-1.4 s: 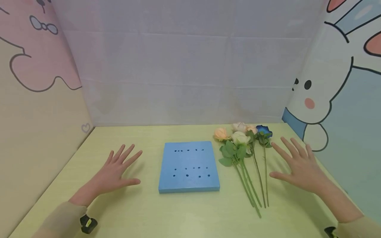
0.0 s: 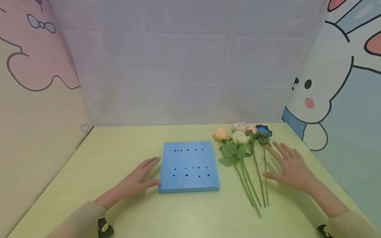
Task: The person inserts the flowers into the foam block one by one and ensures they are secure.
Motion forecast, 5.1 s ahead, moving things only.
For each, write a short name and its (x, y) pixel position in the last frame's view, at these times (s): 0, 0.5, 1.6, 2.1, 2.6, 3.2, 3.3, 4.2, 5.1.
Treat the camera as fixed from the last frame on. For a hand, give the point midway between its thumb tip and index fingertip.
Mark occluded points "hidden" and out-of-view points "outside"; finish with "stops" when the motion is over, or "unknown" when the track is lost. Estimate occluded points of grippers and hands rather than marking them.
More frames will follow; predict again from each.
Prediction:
right hand: (264, 159) (259, 163) (253, 167) (250, 168) (246, 171) (243, 174) (243, 174) (242, 174) (244, 170)

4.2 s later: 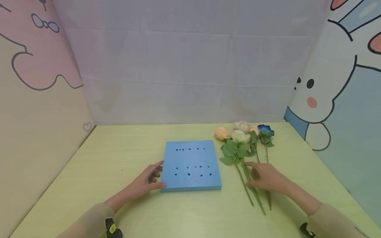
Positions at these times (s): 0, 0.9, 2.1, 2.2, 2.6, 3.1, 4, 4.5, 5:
cream white rose: (242, 157) (240, 155) (236, 143) (234, 138) (228, 125) (225, 115) (202, 105) (191, 106) (188, 100)
right hand: (244, 173) (245, 169) (235, 163) (233, 160) (225, 149) (217, 140) (192, 127) (182, 129) (179, 123)

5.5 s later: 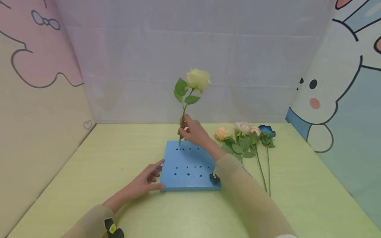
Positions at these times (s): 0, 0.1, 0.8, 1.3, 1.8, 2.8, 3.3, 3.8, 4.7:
cream white rose: (186, 105) (186, 106) (181, 110) (183, 111) (183, 112) stops
right hand: (179, 127) (179, 129) (176, 134) (178, 135) (177, 137) (176, 138) (176, 139) (177, 140) (183, 127)

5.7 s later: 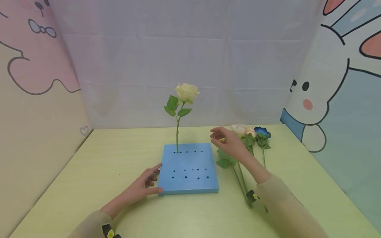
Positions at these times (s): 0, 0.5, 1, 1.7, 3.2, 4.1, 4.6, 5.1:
large peach rose: (230, 161) (230, 161) (230, 161) (229, 161) (227, 156) (228, 137) (219, 126) (211, 117)
right hand: (210, 137) (221, 149) (229, 160) (230, 168) (229, 166) (229, 150) (219, 141) (209, 134)

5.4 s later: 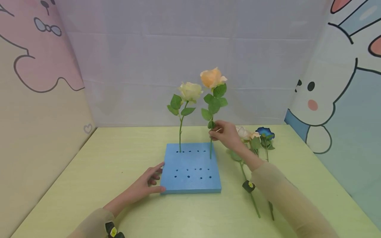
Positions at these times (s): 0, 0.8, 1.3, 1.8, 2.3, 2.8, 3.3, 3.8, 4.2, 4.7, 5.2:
right hand: (209, 131) (205, 127) (204, 128) (203, 129) (203, 131) (203, 134) (203, 134) (202, 134) (202, 134) (210, 126) (222, 119)

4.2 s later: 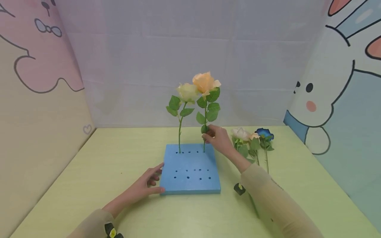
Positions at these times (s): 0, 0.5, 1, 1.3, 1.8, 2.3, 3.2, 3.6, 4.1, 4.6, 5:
pale pink rose: (242, 150) (242, 150) (242, 150) (242, 150) (242, 150) (242, 150) (242, 150) (242, 150) (237, 161) (233, 161) (233, 162)
right hand: (201, 134) (209, 126) (221, 120) (226, 120) (231, 127) (236, 141) (240, 162) (241, 172) (238, 178) (237, 177) (236, 175)

